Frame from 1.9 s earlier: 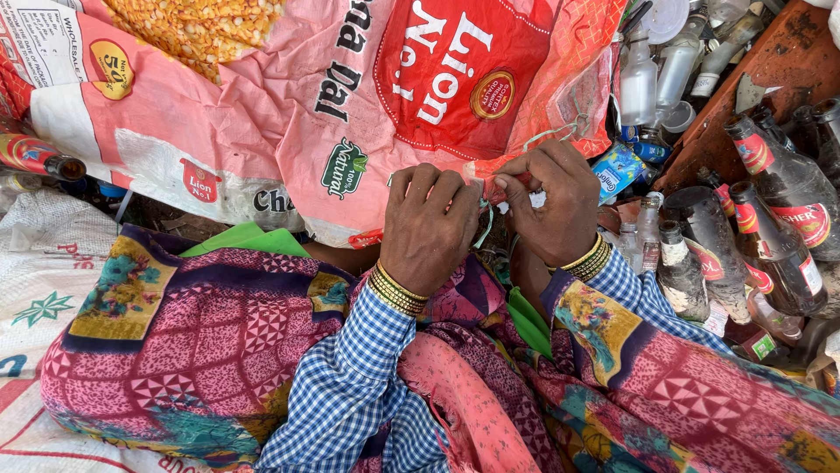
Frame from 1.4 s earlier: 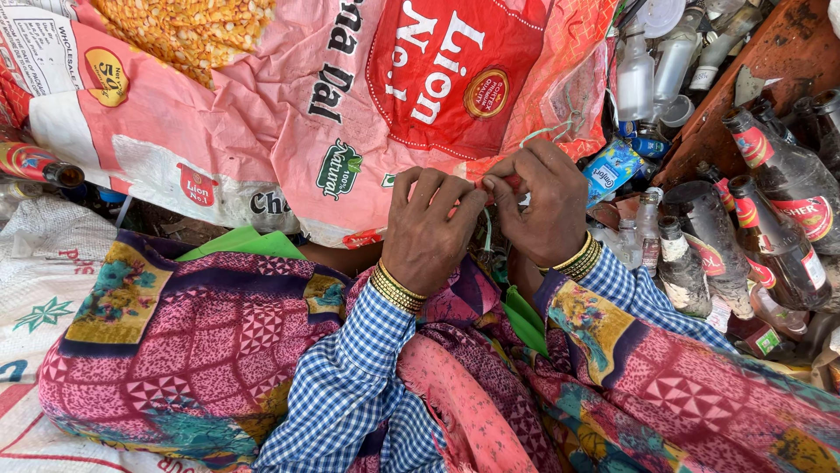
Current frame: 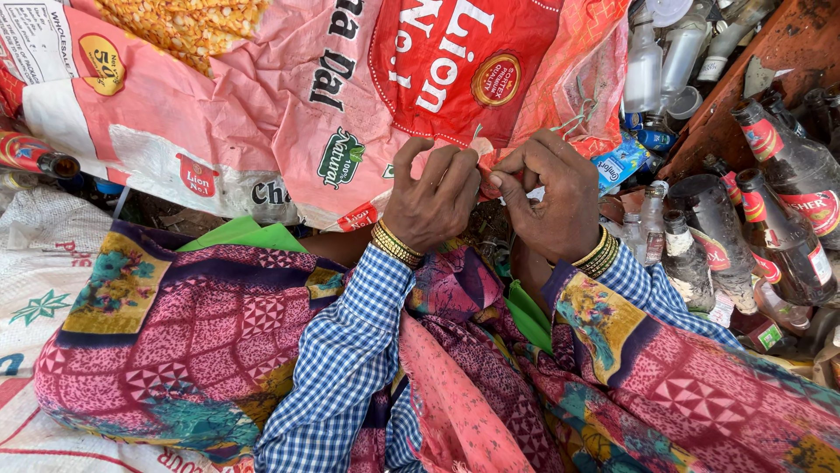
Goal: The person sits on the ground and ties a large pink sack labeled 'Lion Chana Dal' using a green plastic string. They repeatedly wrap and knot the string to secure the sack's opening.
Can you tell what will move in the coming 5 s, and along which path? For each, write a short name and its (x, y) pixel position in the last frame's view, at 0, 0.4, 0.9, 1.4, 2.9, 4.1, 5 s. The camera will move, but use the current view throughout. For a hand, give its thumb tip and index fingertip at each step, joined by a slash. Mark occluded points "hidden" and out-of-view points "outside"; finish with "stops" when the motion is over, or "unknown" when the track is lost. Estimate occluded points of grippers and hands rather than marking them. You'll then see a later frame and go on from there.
green plastic string: (483, 173) (465, 197) (473, 184) (479, 197) (473, 204) (484, 184) (483, 183)
left hand: (473, 178)/(468, 167) (468, 195)/(457, 179) (465, 182)/(452, 177) (463, 181)/(458, 172) (460, 197)/(467, 189) (477, 183)/(459, 190) (469, 181)/(456, 168)
right hand: (495, 174)/(504, 173) (487, 171)/(500, 150) (490, 188)/(490, 183) (514, 181)/(488, 168) (484, 183)/(486, 162) (498, 176)/(504, 159) (502, 177)/(502, 164)

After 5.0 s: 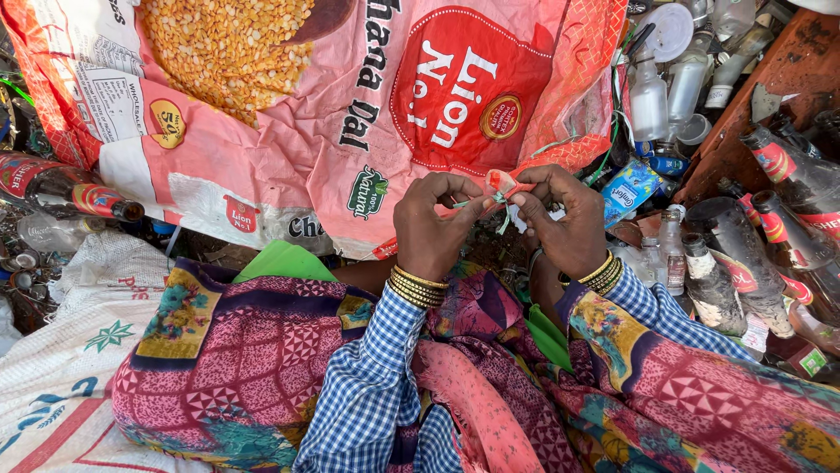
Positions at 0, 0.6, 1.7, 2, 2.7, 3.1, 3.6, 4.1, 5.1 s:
green plastic string: (500, 202) (506, 214) (494, 196) (493, 192) (485, 176) (494, 207) (490, 199) stops
left hand: (487, 201)/(474, 190) (491, 216)/(488, 204) (486, 209)/(481, 198) (480, 211)/(483, 192) (488, 206)/(485, 185) (494, 211)/(480, 207) (482, 204)/(477, 205) (485, 201)/(479, 194) (477, 206)/(471, 199)
right hand: (518, 195)/(518, 184) (510, 200)/(514, 188) (506, 196)/(512, 188) (508, 194)/(513, 186) (503, 197)/(505, 187) (502, 190)/(505, 187) (501, 204)/(505, 195) (504, 198)/(512, 190) (504, 190)/(519, 162)

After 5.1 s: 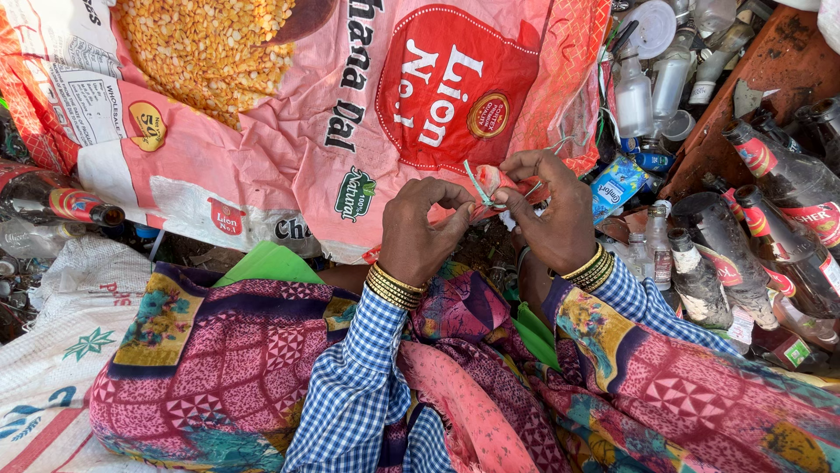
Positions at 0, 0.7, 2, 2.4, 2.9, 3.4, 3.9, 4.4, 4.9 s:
pink Lion Chana Dal sack: (346, 99) (344, 103) (344, 106) (345, 110) (343, 104) (340, 105) (340, 106) (334, 108) (327, 107)
green plastic string: (483, 194) (481, 216) (474, 205) (463, 215) (477, 198) (475, 182) (481, 185) (481, 192) (493, 214)
left hand: (468, 208)/(462, 201) (472, 221)/(465, 208) (473, 198)/(456, 204) (462, 192)/(451, 213) (339, 155)/(338, 202) (483, 206)/(479, 193) (476, 195)/(470, 186) (483, 211)/(476, 202) (496, 222)/(481, 209)
right hand: (495, 192)/(510, 164) (482, 204)/(501, 175) (488, 198)/(507, 175) (483, 205)/(502, 184) (497, 192)/(522, 177) (498, 189)/(522, 173) (498, 190)/(522, 175) (501, 181)/(504, 159) (498, 205)/(490, 193)

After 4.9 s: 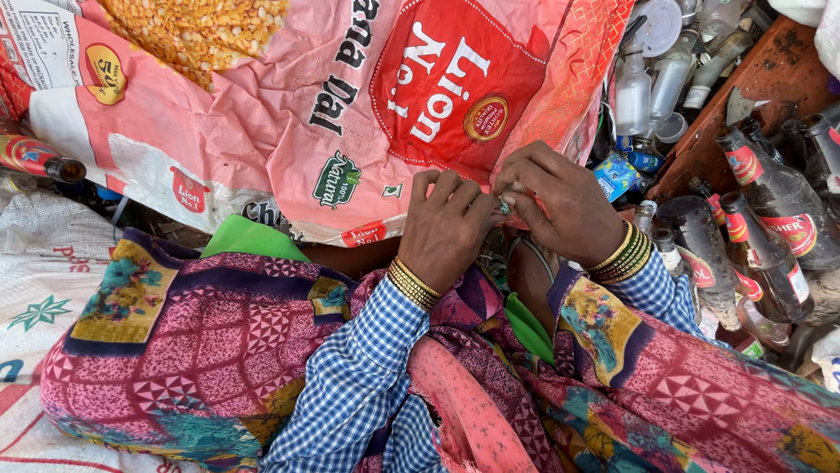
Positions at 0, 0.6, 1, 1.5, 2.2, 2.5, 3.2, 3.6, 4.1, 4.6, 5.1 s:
pink Lion Chana Dal sack: (339, 76) (332, 85) (342, 87) (350, 80) (339, 94) (340, 92) (336, 122) (339, 128) (333, 129) (332, 131) (333, 123)
green plastic string: (503, 206) (501, 181) (499, 185) (503, 191) (498, 207) (493, 211) (512, 226) (516, 214) (517, 224) (511, 195) (500, 191)
left hand: (504, 215)/(490, 201) (491, 194)/(478, 185) (483, 183)/(470, 185) (489, 189)/(480, 187) (483, 198)/(487, 188) (482, 199)/(484, 193) (492, 223)/(483, 218) (495, 219)/(486, 218) (490, 222)/(477, 223) (494, 208)/(481, 212) (499, 200)/(487, 203)
right hand: (509, 198)/(502, 185) (518, 194)/(539, 183) (519, 234)/(523, 228) (521, 196)/(526, 187) (513, 209)/(512, 199) (508, 214)/(510, 211) (524, 227)/(512, 215) (520, 218)/(521, 207) (518, 227)/(514, 217) (557, 178)/(558, 167) (514, 191)/(509, 177)

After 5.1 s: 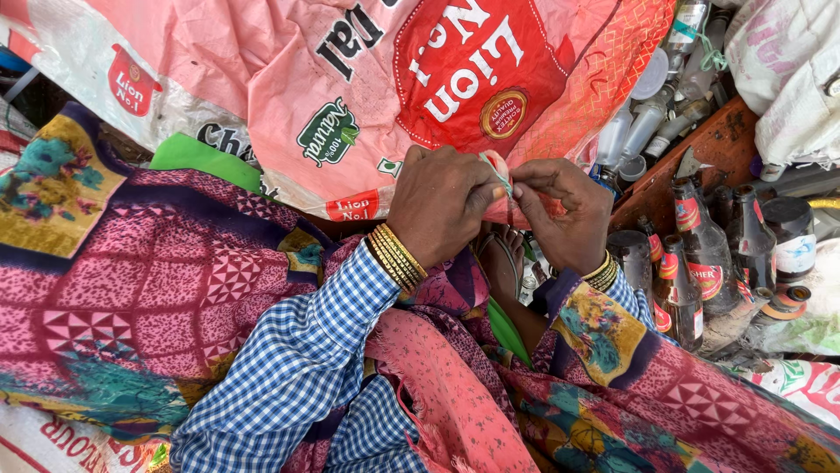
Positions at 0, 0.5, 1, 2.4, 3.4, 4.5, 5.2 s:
pink Lion Chana Dal sack: (344, 63) (363, 49) (370, 43) (346, 64) (346, 72) stops
left hand: (503, 193)/(489, 193) (483, 200)/(493, 185) (495, 207)/(493, 193) (495, 200)/(488, 192) (497, 205)/(489, 200) (502, 206)/(490, 198) (502, 223)/(498, 201)
right hand: (517, 187)/(516, 172) (514, 201)/(517, 182) (507, 204)/(511, 194) (531, 184)/(523, 165) (517, 195)/(512, 184) (521, 197)/(520, 189) (516, 200)/(512, 193)

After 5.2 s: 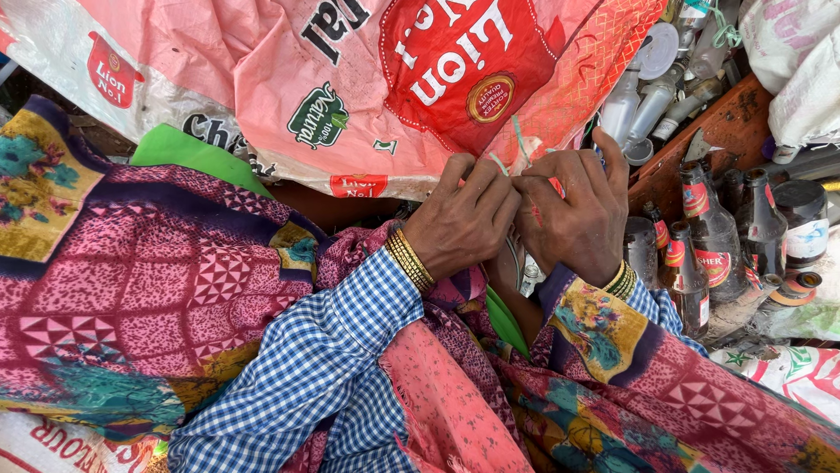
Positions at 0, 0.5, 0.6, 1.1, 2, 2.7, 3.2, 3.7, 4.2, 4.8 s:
pink Lion Chana Dal sack: (339, 55) (350, 35) (355, 38) (372, 7) outside outside (411, 8) (428, 4) (403, 9) (412, 11)
green plastic string: (516, 158) (498, 185) (513, 193) (522, 182) (497, 160) (483, 180) (461, 170) (498, 164) (461, 156) (475, 162)
left hand: (505, 213)/(502, 190) (504, 241)/(510, 226) (501, 230)/(510, 213) (508, 196)/(504, 184) (504, 184)/(496, 182) (467, 169)/(448, 199) (455, 159)/(443, 194) (512, 138)/(482, 100) (472, 141)/(443, 174) (485, 150)/(459, 154)
right hand: (520, 189)/(516, 181) (523, 218)/(518, 210) (529, 213)/(517, 207) (541, 199)/(545, 171) (521, 178)/(535, 166) (489, 187)/(510, 187) (487, 181)/(501, 167) (489, 170)/(509, 167) (478, 182)/(492, 170) (500, 180)/(519, 141)

